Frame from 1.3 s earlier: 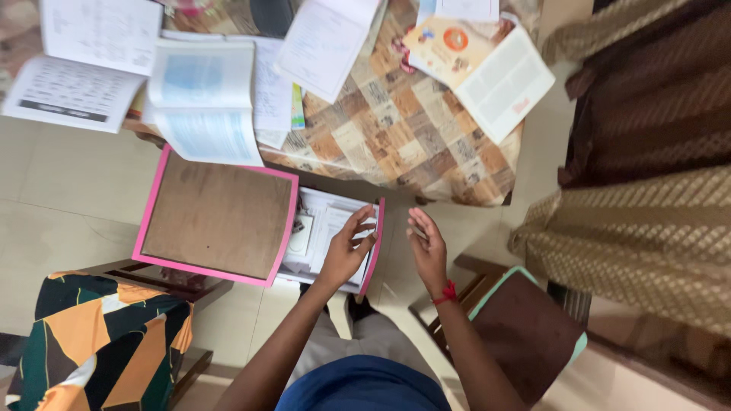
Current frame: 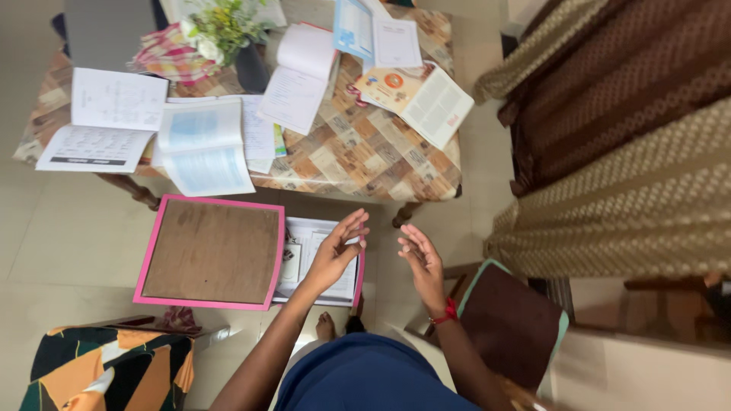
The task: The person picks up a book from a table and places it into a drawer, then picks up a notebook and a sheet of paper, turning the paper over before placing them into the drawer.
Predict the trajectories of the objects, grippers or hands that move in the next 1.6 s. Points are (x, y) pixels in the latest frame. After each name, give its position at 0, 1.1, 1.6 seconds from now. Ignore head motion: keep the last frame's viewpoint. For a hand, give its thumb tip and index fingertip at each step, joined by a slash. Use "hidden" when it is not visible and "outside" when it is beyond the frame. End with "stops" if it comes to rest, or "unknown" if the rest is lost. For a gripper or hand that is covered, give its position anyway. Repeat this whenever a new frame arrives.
left hand: (360, 247)/(360, 212) (421, 245)/(421, 206) (485, 236)/(479, 198)
right hand: (407, 249)/(409, 227) (474, 253)/(480, 233) (506, 239)/(505, 220)

